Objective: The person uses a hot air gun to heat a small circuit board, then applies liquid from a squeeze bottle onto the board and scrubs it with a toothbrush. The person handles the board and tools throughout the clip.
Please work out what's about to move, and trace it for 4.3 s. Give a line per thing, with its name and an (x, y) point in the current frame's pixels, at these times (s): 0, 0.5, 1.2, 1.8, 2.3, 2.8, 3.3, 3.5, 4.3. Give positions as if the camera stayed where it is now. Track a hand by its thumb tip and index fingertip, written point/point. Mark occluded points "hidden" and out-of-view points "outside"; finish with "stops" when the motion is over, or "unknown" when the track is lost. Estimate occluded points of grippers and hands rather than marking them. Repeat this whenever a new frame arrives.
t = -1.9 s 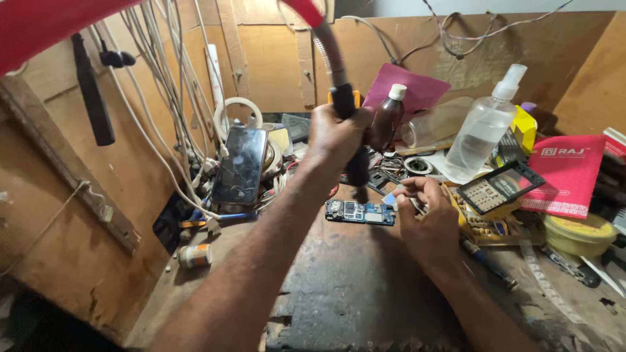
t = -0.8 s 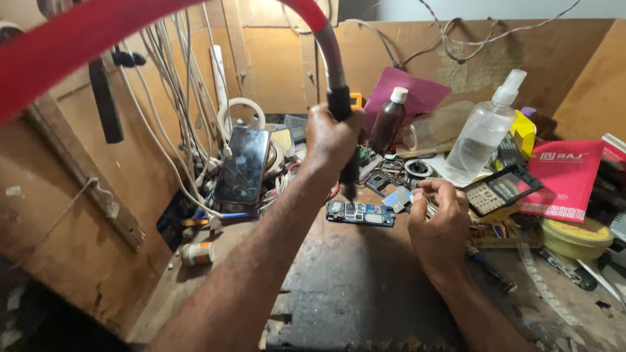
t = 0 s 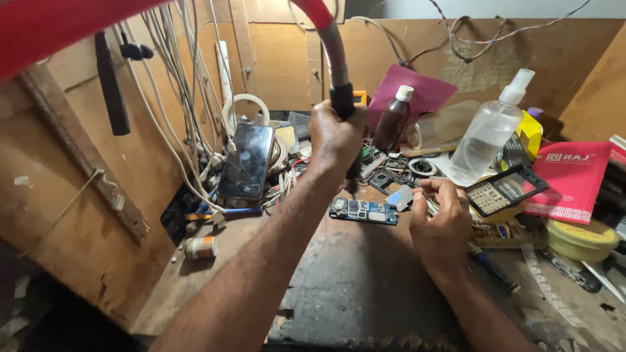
black hot air gun with red hose: (347, 133) (352, 142) (351, 140) (362, 143) (340, 135) (352, 140) (365, 144) (350, 142) (361, 136)
left hand: (359, 116)/(357, 124) (374, 115)/(373, 125) (368, 114)/(366, 125) (378, 117)/(375, 128) (361, 105)/(361, 116) (369, 118)/(365, 128) (378, 116)/(378, 130) (373, 116)/(374, 125) (374, 112)/(372, 124)

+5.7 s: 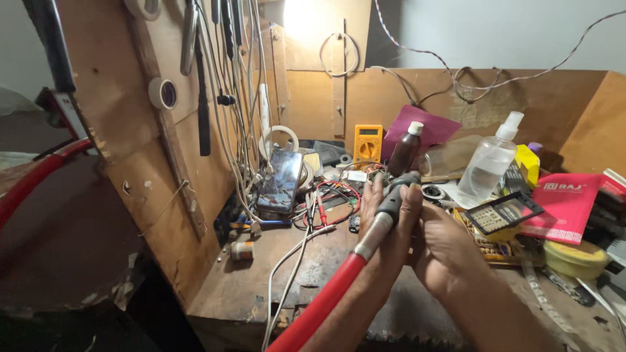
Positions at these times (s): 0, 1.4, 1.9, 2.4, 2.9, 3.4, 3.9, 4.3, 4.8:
black hot air gun with red hose: (394, 198) outside (17, 104) hidden hidden hidden hidden hidden hidden
blue phone circuit board: (356, 224) (356, 224) (356, 224) (356, 224) (356, 224) (356, 224) (356, 224) (381, 227) (366, 215)
left hand: (418, 191)/(396, 173) outside (22, 123)/(13, 110) (140, 129)/(137, 119) (135, 133)/(131, 121) (208, 199)/(209, 179) (351, 238)/(358, 209) (364, 236)/(363, 207) (364, 234)/(347, 202)
right hand: (415, 196)/(398, 200) (391, 199)/(393, 186) (418, 216)/(424, 208) (396, 222)/(404, 209) (394, 220)/(402, 210) (397, 218)/(403, 209) (403, 223)/(409, 216) (404, 222)/(411, 214) (405, 217)/(411, 212)

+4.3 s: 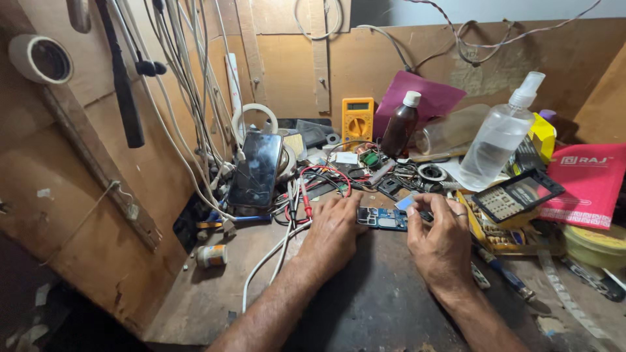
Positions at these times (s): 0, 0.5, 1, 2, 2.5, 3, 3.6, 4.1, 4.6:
blue phone circuit board: (383, 219) (367, 209) (369, 212) (374, 222) stops
left hand: (363, 229)/(361, 195) (363, 229)/(342, 193) (369, 235)/(345, 193) (362, 219)/(366, 215) stops
right hand: (410, 211)/(417, 202) (411, 206)/(417, 199) (386, 205)/(395, 192) (378, 210)/(389, 194) (376, 216)/(390, 194) stops

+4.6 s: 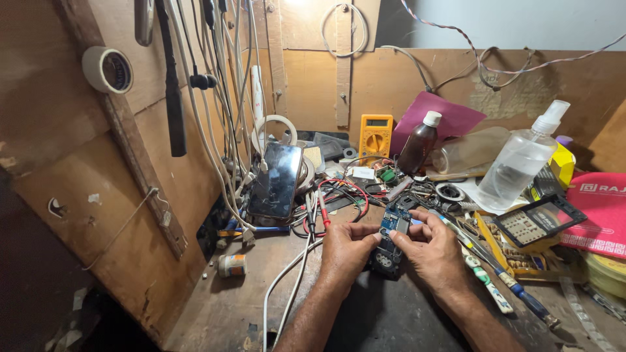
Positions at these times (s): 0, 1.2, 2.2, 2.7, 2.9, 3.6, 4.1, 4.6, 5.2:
blue phone circuit board: (391, 242) (390, 240) (389, 241) (390, 241) (390, 240) (380, 216) (390, 216) (385, 221) (380, 227)
left hand: (379, 237)/(382, 231) (379, 237)/(382, 231) (378, 236)/(381, 231) (379, 237)/(383, 230) (379, 237)/(382, 230) (370, 219)/(372, 213) (368, 208)/(377, 214) (355, 199)/(372, 199) (354, 200)/(372, 197)
right hand: (394, 233)/(406, 213) (395, 232)/(408, 214) (396, 230)/(410, 214) (393, 233)/(408, 215) (394, 232)/(407, 215) (393, 231)/(409, 214) (383, 243)/(401, 220) (385, 250)/(403, 221) (434, 228)/(420, 209)

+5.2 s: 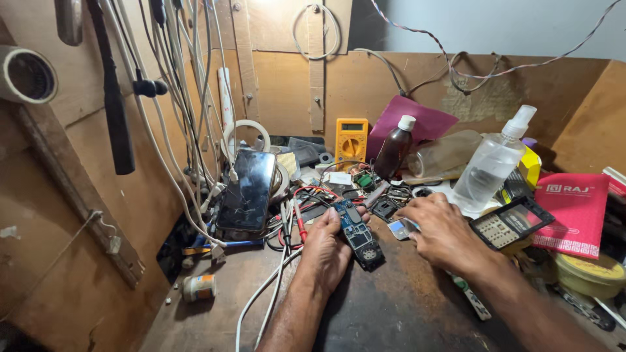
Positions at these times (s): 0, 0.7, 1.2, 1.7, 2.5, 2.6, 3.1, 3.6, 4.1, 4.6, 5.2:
blue phone circuit board: (358, 235) (360, 234) (359, 236) (365, 238) (371, 242) (371, 243) (365, 231) (366, 233) (369, 236) (361, 253) (365, 221)
small silver-white phone display: (400, 229) (393, 240) (405, 258) (417, 272) (422, 279) (422, 268) (390, 241) (376, 241) (412, 224) (424, 238) (399, 251)
left hand: (331, 207)/(349, 204) (334, 207)/(354, 210) (336, 210)/(356, 210) (343, 212)/(364, 214) (349, 212)/(364, 213) (350, 213)/(362, 217) (347, 218)/(341, 214) (349, 221)/(346, 206) (348, 223)/(344, 208) (356, 242)/(348, 228) (354, 214)/(377, 208)
right hand: (413, 234)/(398, 213) (400, 241)/(406, 233) (408, 258)/(409, 245) (412, 275)/(411, 253) (412, 287)/(421, 267) (411, 276)/(424, 252) (380, 252)/(394, 227) (367, 253)/(379, 227) (399, 232)/(414, 216) (424, 237)/(431, 224) (401, 249)/(400, 232)

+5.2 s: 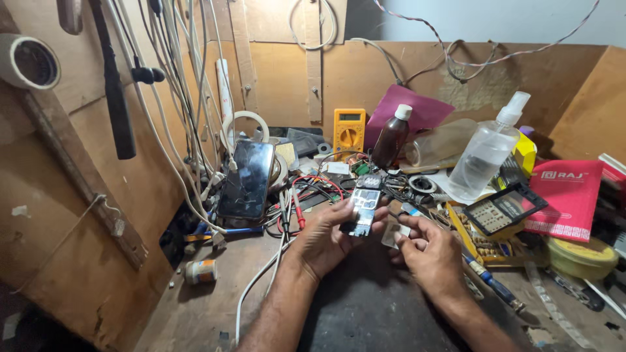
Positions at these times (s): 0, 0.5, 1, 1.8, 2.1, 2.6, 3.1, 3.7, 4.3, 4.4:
small silver-white phone display: (395, 235) (399, 246) (408, 235) (366, 212) (360, 211) stops
left hand: (352, 199)/(374, 193) (345, 192)/(363, 190) (344, 191)/(356, 197) (341, 202)/(338, 185) (343, 203)/(341, 186) (342, 204)/(340, 187) (350, 206)/(338, 187) (352, 212)/(337, 188) stops
right hand: (398, 233)/(397, 217) (392, 258)/(398, 230) (401, 245)/(414, 224) (359, 222)/(372, 201) (354, 224)/(364, 203) (354, 221)/(365, 200) (355, 223)/(365, 199) (359, 236)/(363, 208) (362, 236)/(365, 213) (361, 236)/(365, 214)

